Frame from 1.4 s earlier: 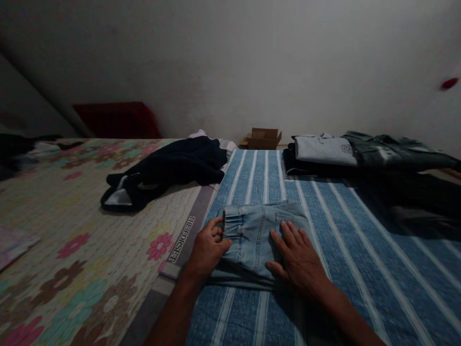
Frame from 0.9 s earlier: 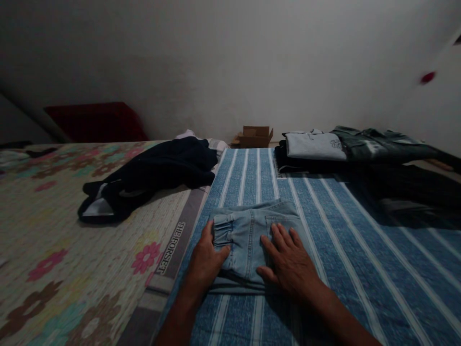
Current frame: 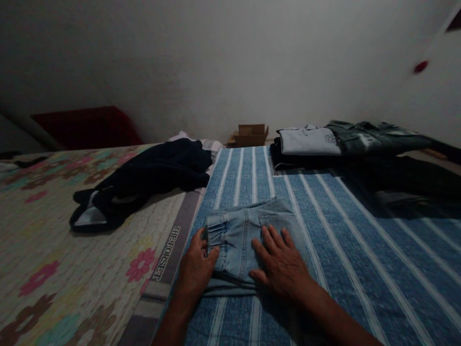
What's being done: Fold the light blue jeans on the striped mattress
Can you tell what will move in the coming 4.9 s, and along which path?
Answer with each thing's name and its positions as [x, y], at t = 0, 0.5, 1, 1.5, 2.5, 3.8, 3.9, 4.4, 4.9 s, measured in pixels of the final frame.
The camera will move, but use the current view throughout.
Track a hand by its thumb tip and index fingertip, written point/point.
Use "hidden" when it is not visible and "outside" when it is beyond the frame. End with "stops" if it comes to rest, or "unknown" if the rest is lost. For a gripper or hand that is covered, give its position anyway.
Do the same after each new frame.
left hand: [217, 245]/[207, 227] [215, 245]/[205, 229] [214, 246]/[205, 233] [235, 238]/[232, 220] [288, 241]/[283, 217] [293, 253]/[275, 223] stops
right hand: [249, 275]/[253, 242] [247, 274]/[251, 241] [248, 274]/[250, 244] [245, 275]/[249, 242] [295, 212]/[286, 204] [280, 199]/[287, 206] [282, 196]/[286, 203] [267, 205]/[270, 210] [268, 204]/[267, 206]

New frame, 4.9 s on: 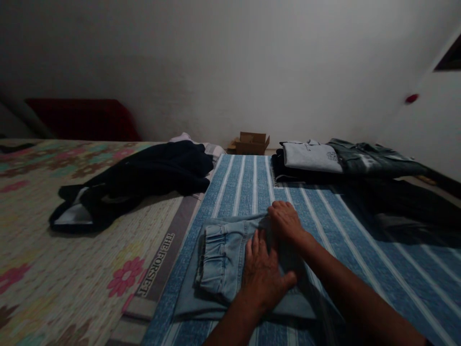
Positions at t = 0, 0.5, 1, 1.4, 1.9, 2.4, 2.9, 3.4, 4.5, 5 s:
left hand: [296, 272]/[276, 235] [295, 270]/[274, 233] [274, 281]/[260, 262] [254, 224]/[254, 221] [253, 220]/[250, 223] [252, 221]/[254, 223] [247, 243]/[252, 233] [255, 251]/[253, 229] [250, 257]/[244, 235] unknown
right hand: [270, 217]/[268, 219] [261, 233]/[261, 240] [260, 239]/[255, 237] [258, 240]/[254, 237] [257, 240]/[250, 232] [250, 248]/[248, 234] [244, 259]/[248, 231] [244, 269]/[246, 232] [241, 274]/[246, 233] [242, 273]/[247, 233]

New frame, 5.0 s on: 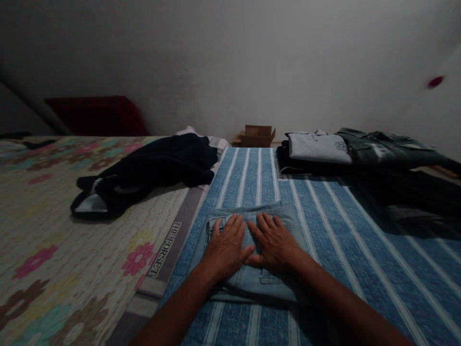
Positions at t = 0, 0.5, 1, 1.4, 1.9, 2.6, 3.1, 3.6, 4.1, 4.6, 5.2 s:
right hand: [245, 259]/[249, 223] [244, 261]/[249, 222] [241, 283]/[250, 232] [239, 286]/[249, 235] [237, 291]/[248, 241] unknown

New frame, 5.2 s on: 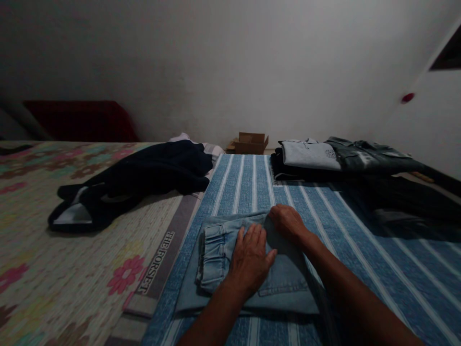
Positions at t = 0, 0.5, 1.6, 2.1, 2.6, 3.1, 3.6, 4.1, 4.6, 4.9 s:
left hand: [276, 250]/[267, 231] [273, 250]/[266, 230] [263, 250]/[267, 232] stops
right hand: [272, 214]/[272, 218] [270, 218]/[271, 219] [266, 247]/[257, 231] stops

